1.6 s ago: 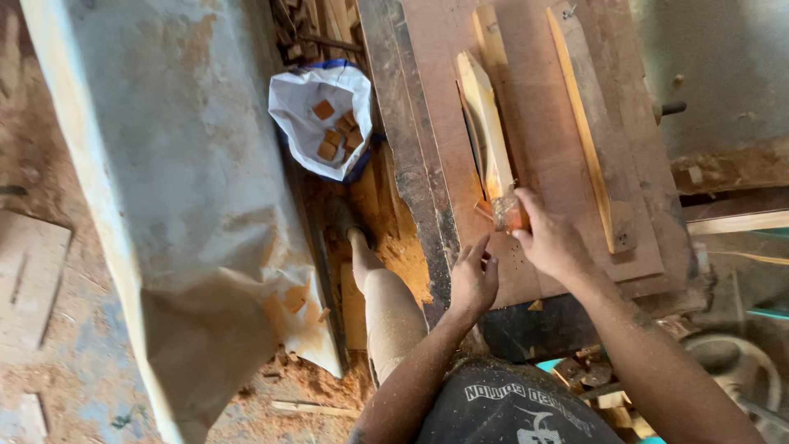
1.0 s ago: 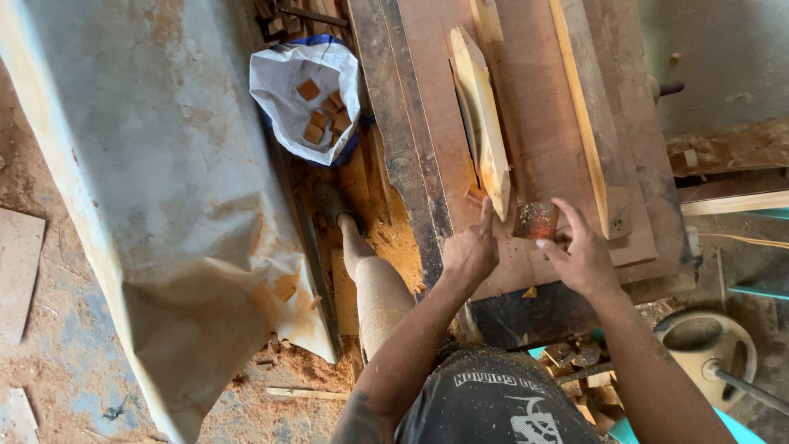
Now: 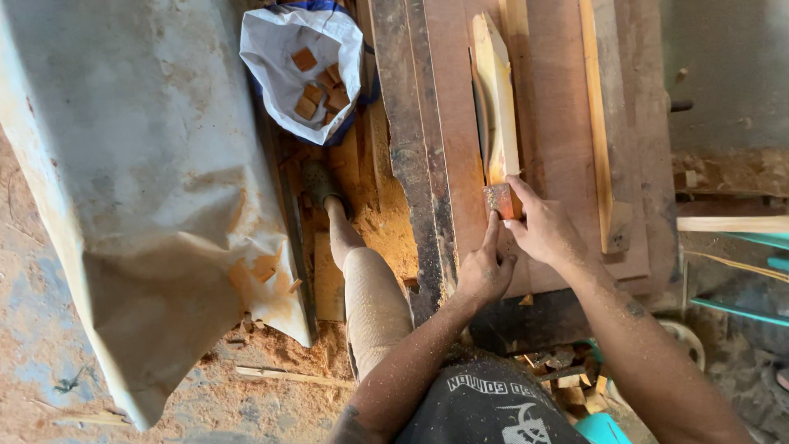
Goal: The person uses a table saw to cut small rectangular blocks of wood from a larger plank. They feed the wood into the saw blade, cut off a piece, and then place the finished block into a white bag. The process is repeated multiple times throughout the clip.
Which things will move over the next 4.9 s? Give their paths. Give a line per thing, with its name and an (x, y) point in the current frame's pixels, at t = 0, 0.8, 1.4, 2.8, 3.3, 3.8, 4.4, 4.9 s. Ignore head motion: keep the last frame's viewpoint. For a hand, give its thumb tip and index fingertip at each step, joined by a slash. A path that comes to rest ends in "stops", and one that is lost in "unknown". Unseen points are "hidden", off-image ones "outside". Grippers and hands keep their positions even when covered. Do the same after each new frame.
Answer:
reddish-brown wood block: (501, 201) (493, 136) (519, 216) (500, 183) (497, 151) (509, 149) (512, 228) (500, 194)
left hand: (513, 258)/(489, 208) (524, 267)/(519, 236) (508, 241)/(514, 238) (509, 237)/(483, 192) (525, 255)/(521, 234) (527, 280)/(526, 277) (486, 222)/(497, 215) (516, 241)/(499, 205)
right hand: (508, 223)/(511, 174) (503, 155)/(503, 109) (516, 244)/(536, 202) (511, 200)/(512, 156) (510, 167)/(510, 126) (518, 165)/(518, 127) (530, 249)/(529, 203) (511, 211)/(513, 171)

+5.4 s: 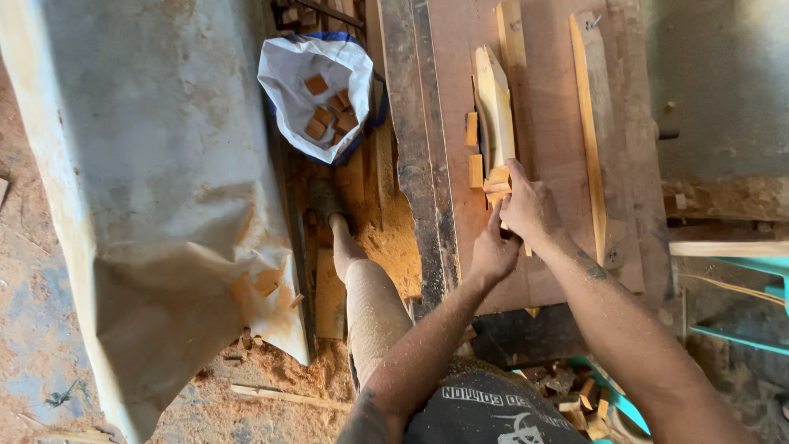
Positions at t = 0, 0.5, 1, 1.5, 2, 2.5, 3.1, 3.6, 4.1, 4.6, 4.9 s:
reddish-brown wood block: (497, 186) (499, 166) (512, 252) (514, 242) (502, 213) (496, 191) (498, 167) (506, 282) (438, 144) (418, 224) (383, 204)
small orange wood offcut: (471, 130) (471, 130) (471, 130) (471, 130) (471, 130) (471, 130) (471, 130) (471, 130) (471, 130) (471, 130) (582, 336)
left hand: (521, 233)/(497, 198) (569, 354)/(559, 352) (495, 250)/(502, 241) (491, 249)/(485, 236) (530, 267)/(502, 222) (526, 240)/(504, 208) (538, 321)/(535, 311) (494, 291)/(496, 287) (440, 155)/(436, 153) (410, 227)/(405, 231) (372, 204)/(374, 205)
right hand: (507, 195)/(510, 158) (508, 179)/(508, 146) (533, 260)/(539, 241) (527, 263)/(525, 224) (509, 227)/(516, 188) (506, 204)/(512, 164) (509, 178)/(508, 141) (533, 313)/(551, 256) (556, 355)/(560, 336) (550, 352)/(555, 334) (509, 318)/(533, 286)

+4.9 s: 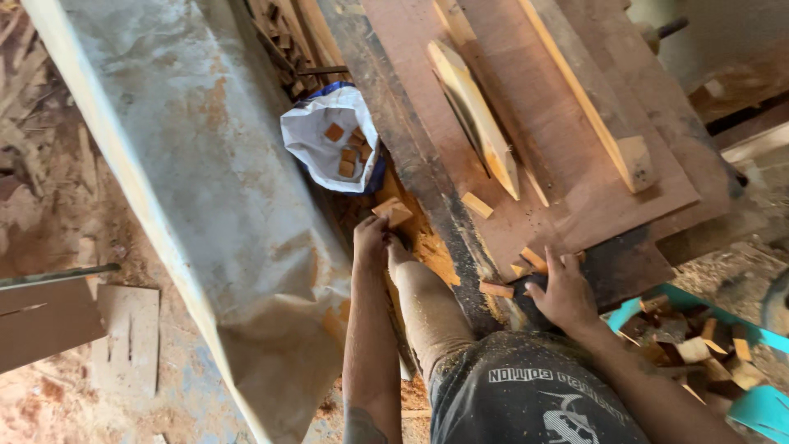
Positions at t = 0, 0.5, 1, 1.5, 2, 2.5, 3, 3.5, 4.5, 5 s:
orange wood block with dark face: hidden hidden hidden hidden hidden (494, 244) (479, 205) (468, 171) (470, 179) (485, 224)
left hand: (382, 215)/(385, 215) (486, 237)/(482, 221) (461, 359)/(454, 334) (474, 312)/(457, 282) (482, 296)/(474, 294) (478, 255)/(481, 239) (472, 221)/(477, 209) (497, 216)/(465, 185) (484, 222)/(481, 214) (478, 231)/(476, 199)
right hand: (527, 282)/(542, 243) (594, 287)/(611, 263) (536, 361)/(532, 348) (621, 306)/(634, 296) (700, 306)/(697, 297) (492, 263)/(490, 219) (485, 221)/(475, 181) (475, 183)/(460, 146) (481, 190)/(473, 162) (494, 246)/(500, 232)

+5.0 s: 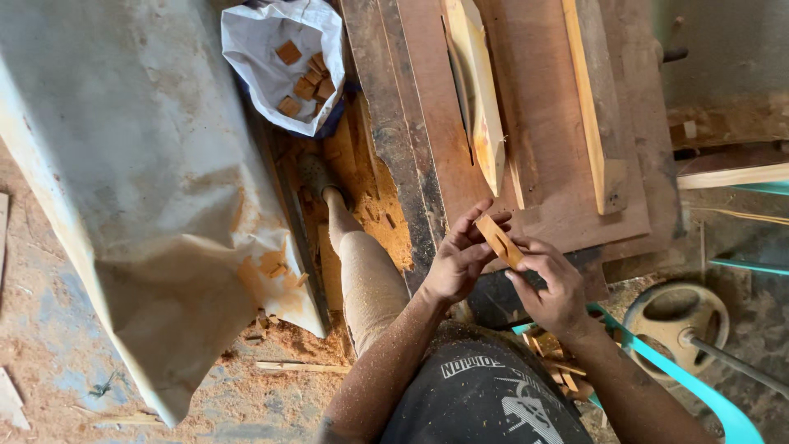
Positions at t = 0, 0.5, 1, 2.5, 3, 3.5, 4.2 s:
orange wood block with dark face: (499, 241) (501, 230) (493, 192) (458, 74) (496, 193) (492, 208) (477, 152)
left hand: (487, 245)/(488, 204) (485, 238)/(486, 218) (473, 208)/(468, 192) (513, 238)/(507, 217) (480, 205)/(493, 197) (480, 196)/(491, 182) (494, 215)/(464, 170)
right hand: (508, 270)/(523, 259) (518, 251)/(530, 239) (499, 218)/(502, 168) (463, 93)/(459, 45) (502, 234)/(519, 197) (507, 230)/(489, 177) (489, 170)/(485, 123)

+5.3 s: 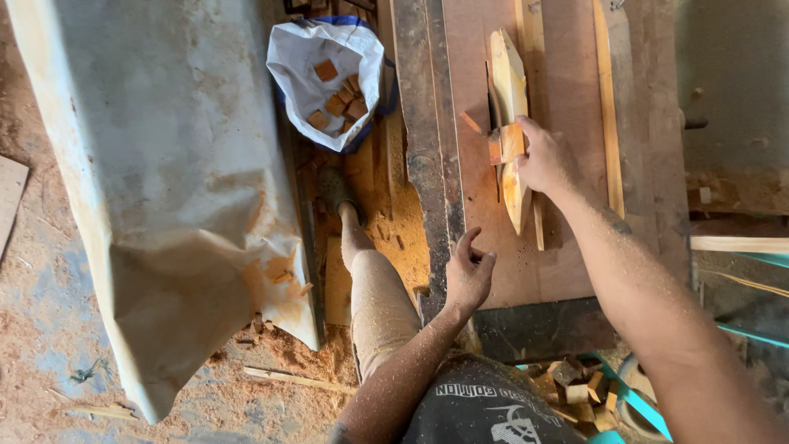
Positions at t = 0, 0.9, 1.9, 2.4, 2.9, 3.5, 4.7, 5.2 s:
orange wood block with dark face: (508, 143) (552, 266) (514, 194) (510, 166) (524, 245) (526, 264) (511, 161) (530, 270)
left hand: (491, 256)/(476, 229) (523, 273)/(531, 260) (529, 246)/(509, 205) (570, 332)/(573, 307) (517, 267)/(524, 267) (507, 249)/(518, 239) (560, 302)/(556, 274) (497, 288)/(496, 278)
right hand: (520, 158)/(519, 114) (564, 279)/(580, 247) (527, 214)/(531, 172) (522, 180)/(523, 140) (530, 264)/(546, 228) (543, 293)/(539, 237) (519, 176)/(522, 137) (537, 291)/(548, 249)

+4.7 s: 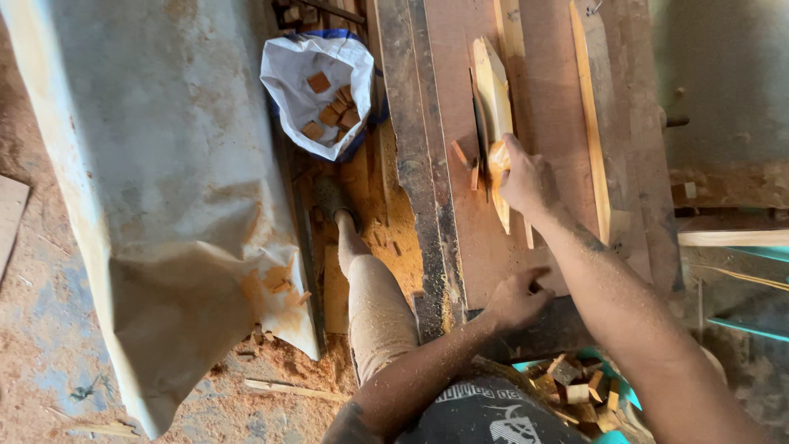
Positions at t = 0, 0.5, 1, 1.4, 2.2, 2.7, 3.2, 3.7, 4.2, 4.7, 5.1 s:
orange wood block with dark face: (499, 158) (523, 263) (436, 200) (443, 241) (357, 132) hidden hidden hidden hidden hidden hidden
dark brown square wood block: hidden hidden hidden hidden hidden hidden (568, 382) (619, 389) (589, 352) (491, 259) (492, 223)
thin reddish wood strip: (460, 154) (460, 154) (460, 154) (483, 250) (501, 309) hidden hidden hidden hidden hidden hidden
thin orange wood strip: (475, 176) (475, 176) (475, 176) (505, 261) (518, 302) hidden hidden hidden hidden hidden hidden
left hand: (555, 293)/(550, 267) (492, 282)/(491, 273) (433, 212)/(417, 199) (436, 231)/(442, 220) (344, 177)/(349, 180) (396, 276)/(390, 263) (423, 287)/(398, 265) (495, 312)/(478, 281) (573, 350)/(576, 334) (479, 268)/(480, 255) (502, 277)/(479, 239)
right hand: (507, 172)/(507, 133) (531, 283)/(539, 241) (538, 328)/(551, 298) (550, 351)/(553, 330) (520, 328)/(548, 299) (457, 359)/(452, 315) (557, 372)/(569, 383) (635, 402)/(606, 372) (584, 378)/(616, 326) (504, 280)/(505, 235) (498, 242)/(502, 196)

